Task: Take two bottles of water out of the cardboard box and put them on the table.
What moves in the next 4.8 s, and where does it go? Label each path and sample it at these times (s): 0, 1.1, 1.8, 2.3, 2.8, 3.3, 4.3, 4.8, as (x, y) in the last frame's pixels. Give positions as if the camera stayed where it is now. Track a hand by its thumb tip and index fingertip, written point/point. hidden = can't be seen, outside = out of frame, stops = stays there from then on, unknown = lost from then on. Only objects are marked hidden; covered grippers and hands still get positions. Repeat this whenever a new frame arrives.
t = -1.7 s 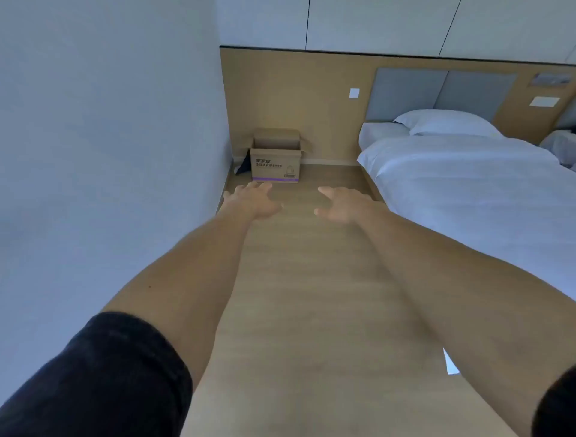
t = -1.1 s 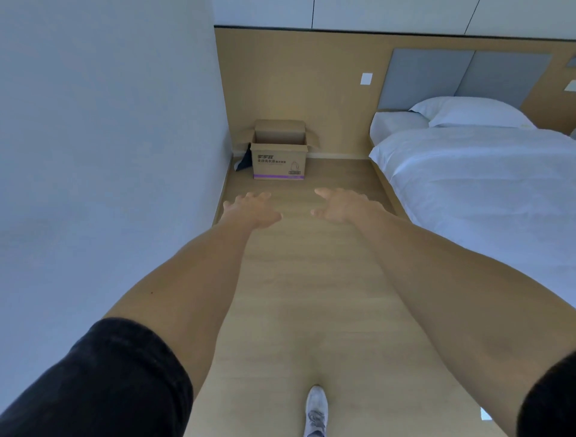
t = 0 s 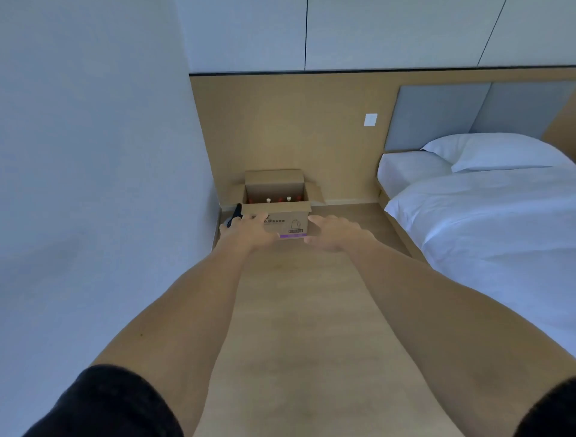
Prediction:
left hand: (275, 235)/(266, 220) (264, 152)/(258, 150) (266, 137)/(262, 133) (266, 145)/(263, 142) (271, 156)/(267, 154) (270, 187)/(268, 182) (270, 212)/(269, 208) (268, 208)/(269, 205)
right hand: (305, 238)/(311, 218) (284, 153)/(286, 147) (278, 138)/(283, 136) (277, 146)/(280, 144) (278, 156)/(280, 156) (277, 185)/(279, 184) (278, 212)/(277, 208) (277, 209)/(277, 206)

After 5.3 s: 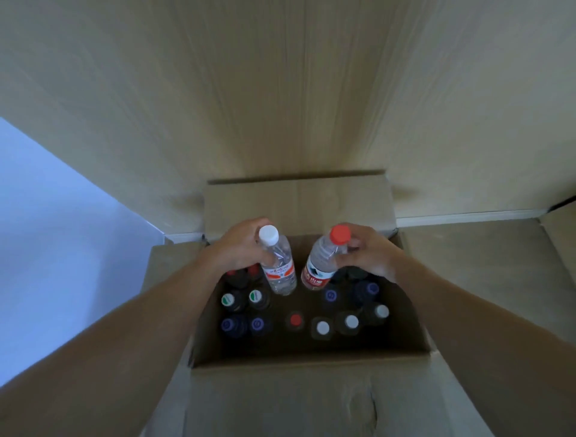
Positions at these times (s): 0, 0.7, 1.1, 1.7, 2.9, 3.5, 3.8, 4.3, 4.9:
white-capped water bottle: (278, 262) outside hidden hidden hidden hidden hidden hidden hidden
red-capped water bottle: (324, 259) outside hidden hidden hidden hidden hidden hidden hidden
left hand: (273, 264)/(272, 242) outside unknown
right hand: (334, 267)/(328, 242) outside unknown

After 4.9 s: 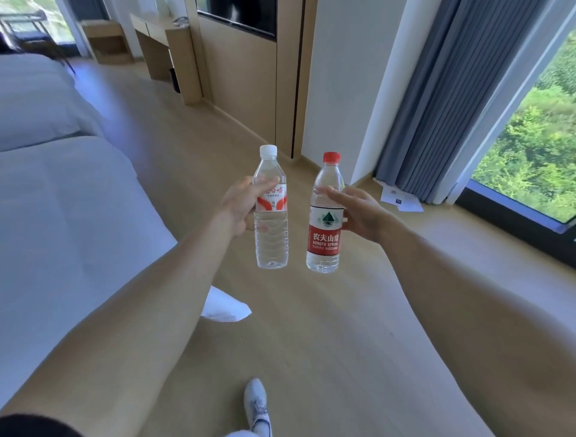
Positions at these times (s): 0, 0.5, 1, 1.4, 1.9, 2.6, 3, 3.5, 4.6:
white-capped water bottle: (271, 210) (258, 150) (244, 114) (233, 88) (210, 80) (172, 58) (159, 49) (146, 39) (118, 26)
red-capped water bottle: (326, 215) (292, 154) (272, 114) (255, 87) (229, 81) (192, 56) (177, 47) (163, 39) (132, 25)
left hand: (280, 180)/(279, 187) (265, 125)/(261, 131) (248, 92)/(245, 101) (236, 69)/(231, 77) (210, 65)/(206, 72) (171, 46)/(170, 51) (158, 38)/(156, 41) (145, 29)/(143, 31) (117, 18)/(116, 21)
right hand: (322, 192)/(318, 199) (288, 134)/(287, 143) (269, 97)/(267, 106) (251, 74)/(248, 81) (225, 69)/(223, 76) (188, 45)/(187, 52) (173, 38)/(172, 43) (158, 31)/(158, 36) (128, 18)/(129, 22)

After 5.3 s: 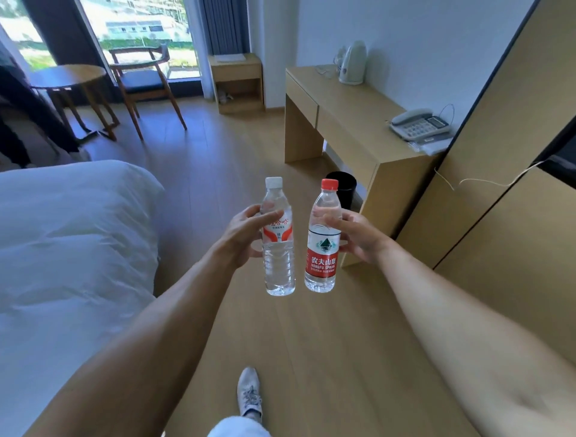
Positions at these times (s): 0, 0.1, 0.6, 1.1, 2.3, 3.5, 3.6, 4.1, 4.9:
white-capped water bottle: (277, 239) (274, 215) (277, 141) (296, 96) (336, 68) (373, 70) (373, 71) (371, 68) (374, 61)
red-capped water bottle: (323, 238) (315, 216) (314, 147) (320, 100) (353, 71) (384, 73) stops
left hand: (285, 212)/(277, 208) (280, 188)/(275, 187) (283, 117)/(283, 122) (303, 77)/(301, 81) (342, 55)/(346, 56) (372, 64)/(379, 60) (371, 65)/(380, 61) (369, 63)/(377, 57) (379, 52)/(383, 47)
right hand: (321, 218)/(315, 214) (311, 195)/(307, 195) (312, 128)/(311, 132) (320, 83)/(319, 90) (355, 60)/(360, 66) (381, 71)/(392, 71) (381, 71)/(392, 70) stops

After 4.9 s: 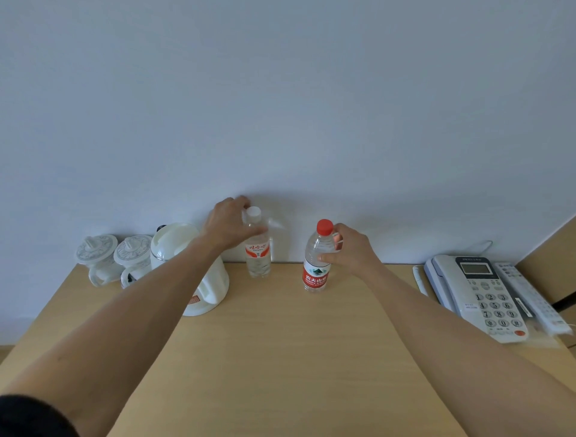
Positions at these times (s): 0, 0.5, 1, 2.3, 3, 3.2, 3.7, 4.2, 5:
red-capped water bottle: (319, 259) (313, 253) (282, 244) (285, 244) (285, 244) (285, 244) hidden hidden hidden
left hand: (264, 230)/(248, 209) (260, 218)/(244, 201) (246, 230)/(243, 213) (247, 199)/(245, 187) (404, 267)/(402, 240) (480, 343)/(476, 306) outside unknown
right hand: (317, 257)/(326, 237) (311, 252)/(323, 242) (282, 244)/(295, 237) (311, 215)/(321, 204) (463, 306)/(475, 288) (566, 406)/outside unknown

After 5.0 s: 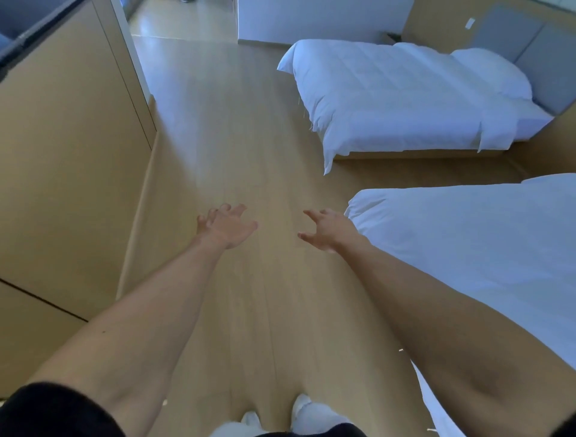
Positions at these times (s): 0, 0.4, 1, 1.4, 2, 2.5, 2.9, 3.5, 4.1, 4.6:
left hand: (257, 221)/(244, 207) (261, 177)/(250, 168) (264, 114)/(254, 111) (246, 82)/(239, 81) (238, 51)/(232, 51) (243, 33)/(238, 33) (239, 23)/(234, 24) (233, 1)/(229, 2) outside outside
right hand: (298, 231)/(306, 209) (290, 186)/(297, 170) (284, 119)/(287, 111) (262, 87)/(267, 82) (253, 58)/(258, 55) (257, 36)/(261, 34) (252, 26)/(256, 24) (244, 7)/(249, 6) outside outside

